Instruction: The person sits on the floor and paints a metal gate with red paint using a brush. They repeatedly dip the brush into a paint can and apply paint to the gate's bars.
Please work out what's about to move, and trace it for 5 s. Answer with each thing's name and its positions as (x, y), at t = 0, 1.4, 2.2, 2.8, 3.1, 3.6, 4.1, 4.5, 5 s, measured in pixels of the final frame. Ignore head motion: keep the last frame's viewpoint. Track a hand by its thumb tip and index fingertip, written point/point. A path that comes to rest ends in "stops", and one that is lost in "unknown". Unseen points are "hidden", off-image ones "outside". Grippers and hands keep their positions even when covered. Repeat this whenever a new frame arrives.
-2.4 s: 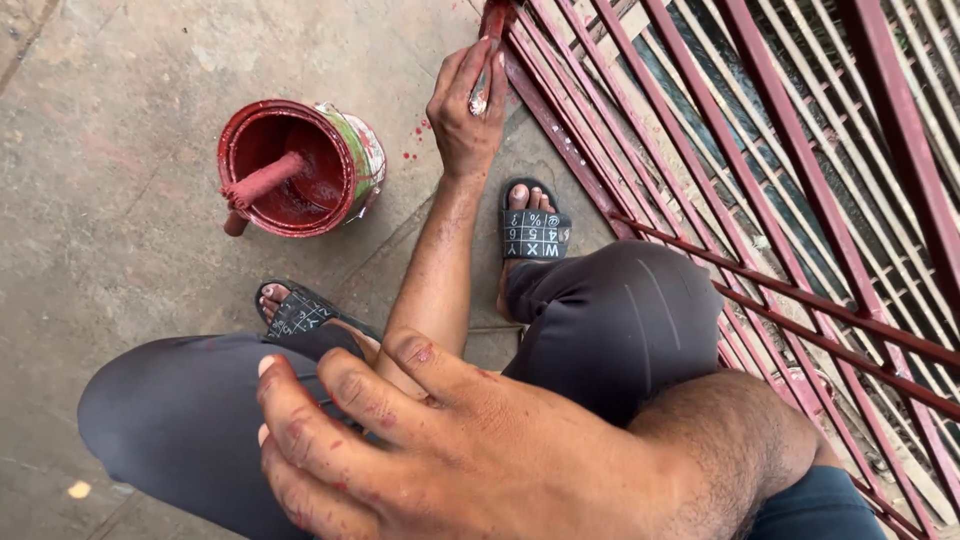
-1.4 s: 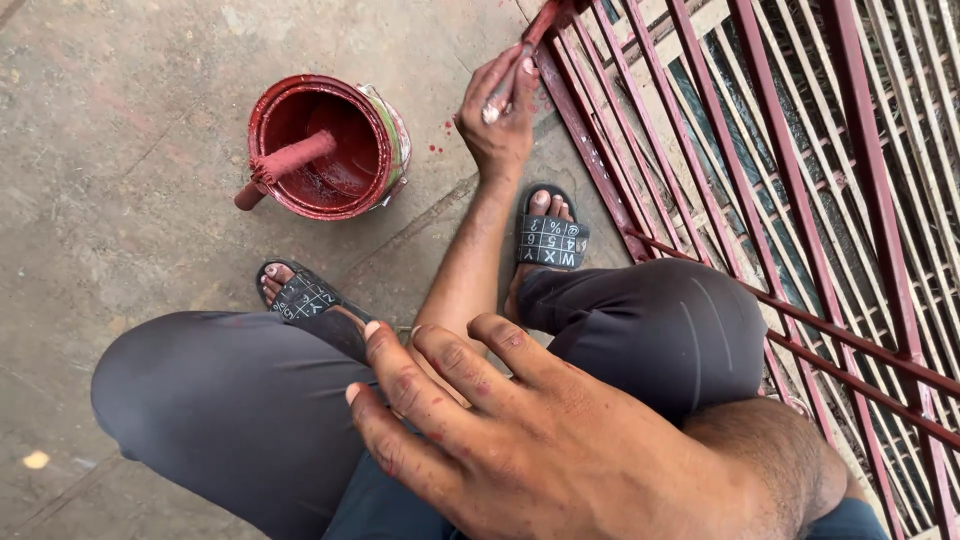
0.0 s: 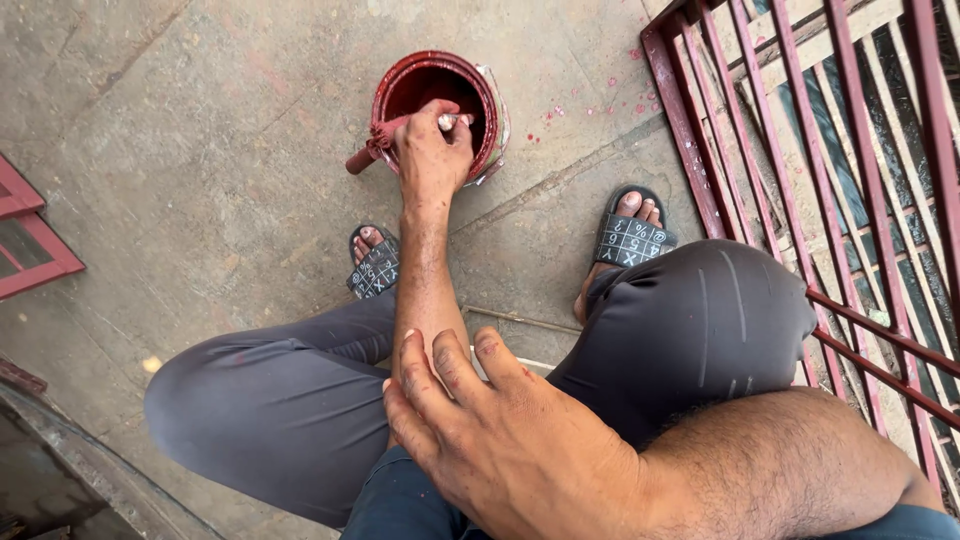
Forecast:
paintbrush with red paint: (453, 123) (466, 132) (428, 131) (366, 138) (384, 153) (392, 166) (398, 185) (363, 191) (394, 189)
left hand: (461, 122)/(455, 108) (463, 136)/(467, 122) (406, 116)/(404, 126) (310, 158)/(342, 170) (344, 186)/(376, 171) (364, 196)/(382, 181) (360, 203)/(370, 210) (323, 196)/(334, 208) (389, 201)/(380, 192)
right hand: (445, 463)/(391, 380) (460, 460)/(396, 375) (461, 453)/(394, 370) (452, 453)/(390, 378) (456, 462)/(387, 391) (460, 446)/(401, 372) (454, 456)/(392, 379) (456, 456)/(403, 379) (454, 448)/(405, 374)

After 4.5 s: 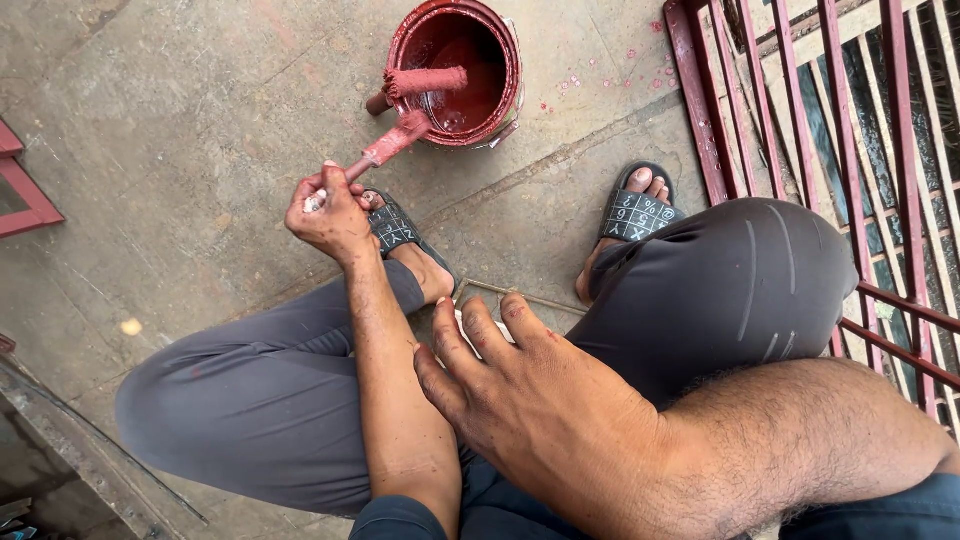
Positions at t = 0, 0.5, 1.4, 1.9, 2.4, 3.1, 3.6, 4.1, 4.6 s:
paintbrush with red paint: (369, 160) (408, 153) (507, 97) (578, 70) (570, 58) (573, 60) (590, 59) (578, 62) (573, 60)
left hand: (328, 163)/(339, 176) (403, 165)/(395, 155) (463, 124)/(492, 115) (545, 93)/(554, 92) (568, 67)/(569, 63) (559, 69)/(566, 69) (568, 71)/(572, 69) (587, 65)/(574, 52) (582, 47)/(572, 46)
right hand: (480, 420)/(427, 338) (480, 409)/(430, 331) (457, 361)/(412, 286) (452, 334)/(411, 269) (443, 329)/(412, 269) (445, 329)/(413, 271) (435, 328)/(413, 273) (445, 311)/(410, 264) (455, 300)/(412, 247)

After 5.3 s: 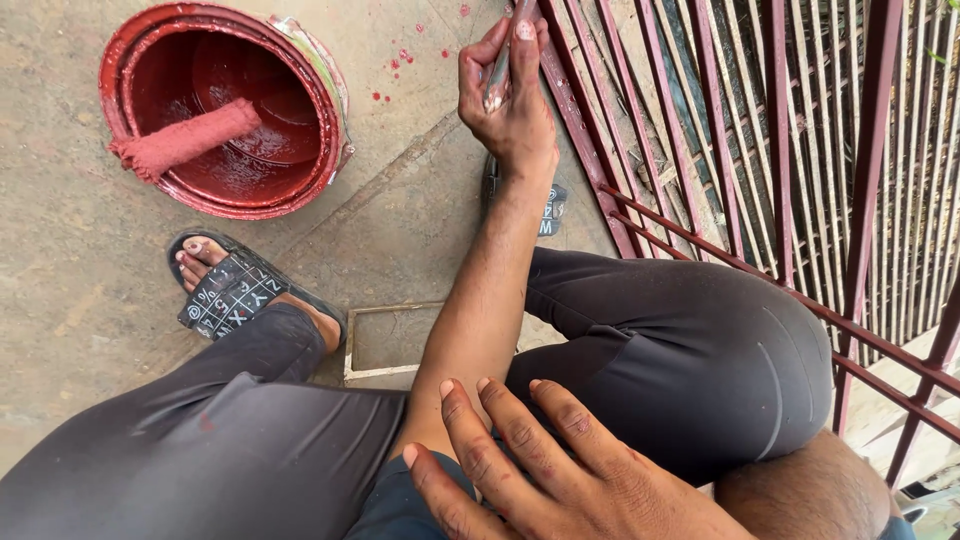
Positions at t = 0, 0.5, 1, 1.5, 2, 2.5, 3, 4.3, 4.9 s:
paintbrush with red paint: (513, 37) (535, 32) (495, 41) (465, 28) (482, 31) (530, 20) (593, 30) (787, 25) outside
left hand: (520, 41)/(513, 37) (550, 31)/(543, 29) (503, 54)/(491, 54) (470, 41)/(469, 36) (496, 27)/(492, 24) (539, 18)/(536, 16) (589, 32)/(583, 30) (775, 80)/(737, 52) outside
right hand: (492, 507)/(421, 450) (497, 509)/(429, 448) (499, 522)/(428, 454) (492, 527)/(413, 453) (486, 519)/(403, 450) (478, 533)/(396, 473) outside/(406, 481) outside/(400, 467) outside/(447, 489)

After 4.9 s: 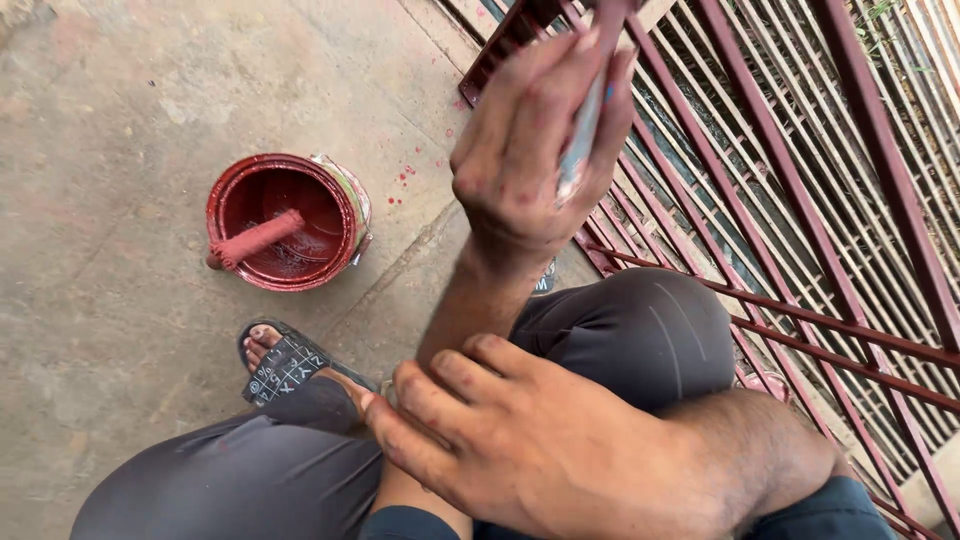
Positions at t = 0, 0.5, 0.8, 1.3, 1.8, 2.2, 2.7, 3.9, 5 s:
paintbrush with red paint: (597, 67) (620, 7) (660, 5) (625, 38) (591, 20) (594, 36) (589, 51) (567, 72) (522, 71)
left hand: (626, 71)/(594, 49) outside outside outside outside (588, 41)/(573, 30) (603, 43)/(595, 25) (580, 64)/(572, 45) (519, 74)/(507, 65)
right hand: (448, 470)/(366, 398) outside outside outside outside outside outside/(438, 532) outside/(456, 487) (514, 533)/(450, 468)

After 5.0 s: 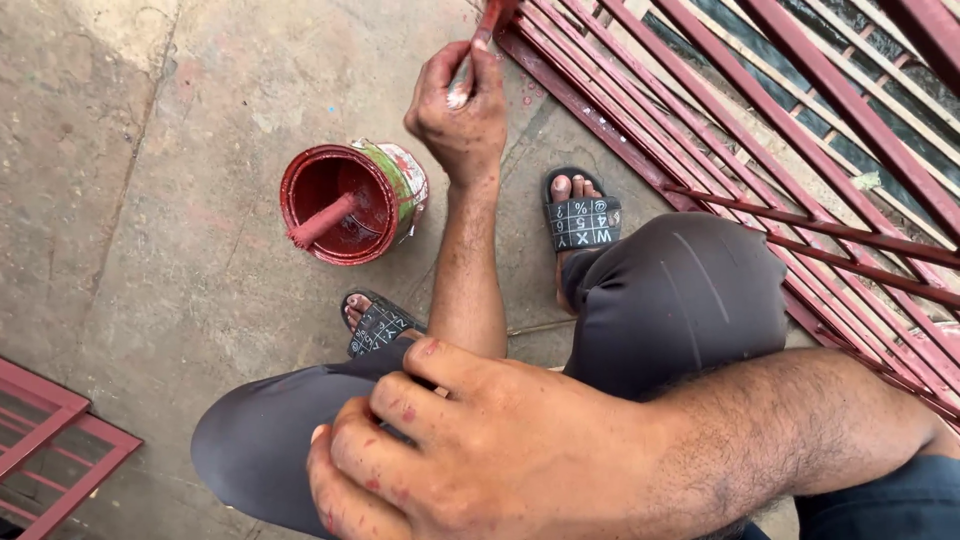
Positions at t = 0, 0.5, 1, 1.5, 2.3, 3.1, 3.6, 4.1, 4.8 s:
paintbrush with red paint: (483, 39) (494, 43) (467, 50) (491, 54) (472, 79) (532, 117) (479, 68) (626, 187) (614, 194)
left hand: (480, 44)/(467, 37) (500, 8)/outside (463, 58)/(452, 51) (492, 52)/(483, 45) (454, 89)/(458, 90) (526, 113)/(525, 120) (486, 69)/(479, 67) (636, 181)/(628, 183) (630, 203)/(632, 186)
right hand: (410, 500)/(334, 446) (410, 510)/(336, 442) (411, 512)/(335, 439) (411, 502)/(335, 434) (408, 478)/(338, 441) (426, 451)/(347, 430) (440, 436)/(359, 414) (441, 439)/(377, 410) (424, 435)/(387, 400)

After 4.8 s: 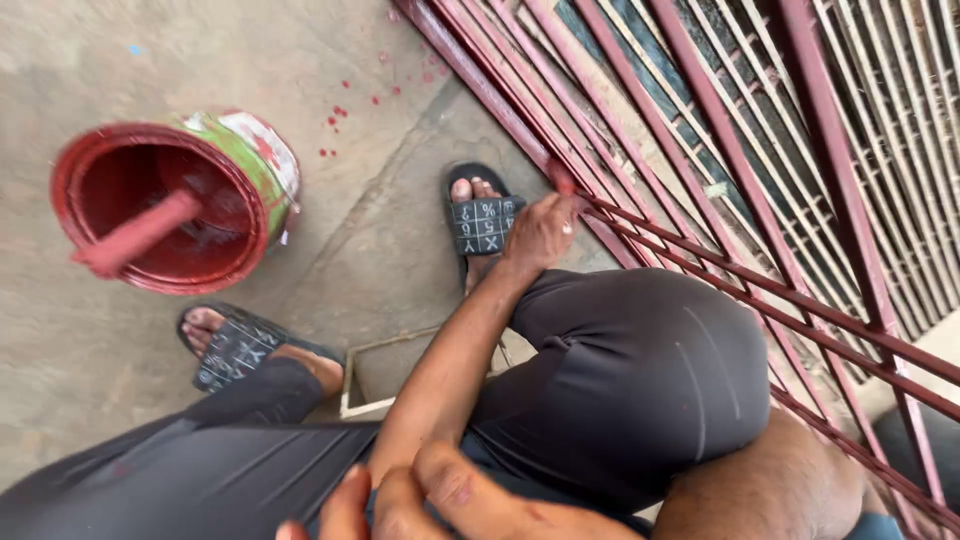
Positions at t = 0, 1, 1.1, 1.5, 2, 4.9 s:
paintbrush with red paint: (564, 198) (542, 194) (546, 192) (544, 192) (517, 182) (642, 200)
left hand: (579, 209)/(583, 192) (549, 186)/(546, 187) (547, 185)/(544, 190) (540, 180)/(536, 185) (530, 171)/(523, 171) (634, 187)/(629, 174)
right hand: (395, 528)/(352, 496) (377, 497)/(373, 449) (374, 494)/(376, 447) (375, 486)/(335, 456) (403, 451)/(358, 429) unknown

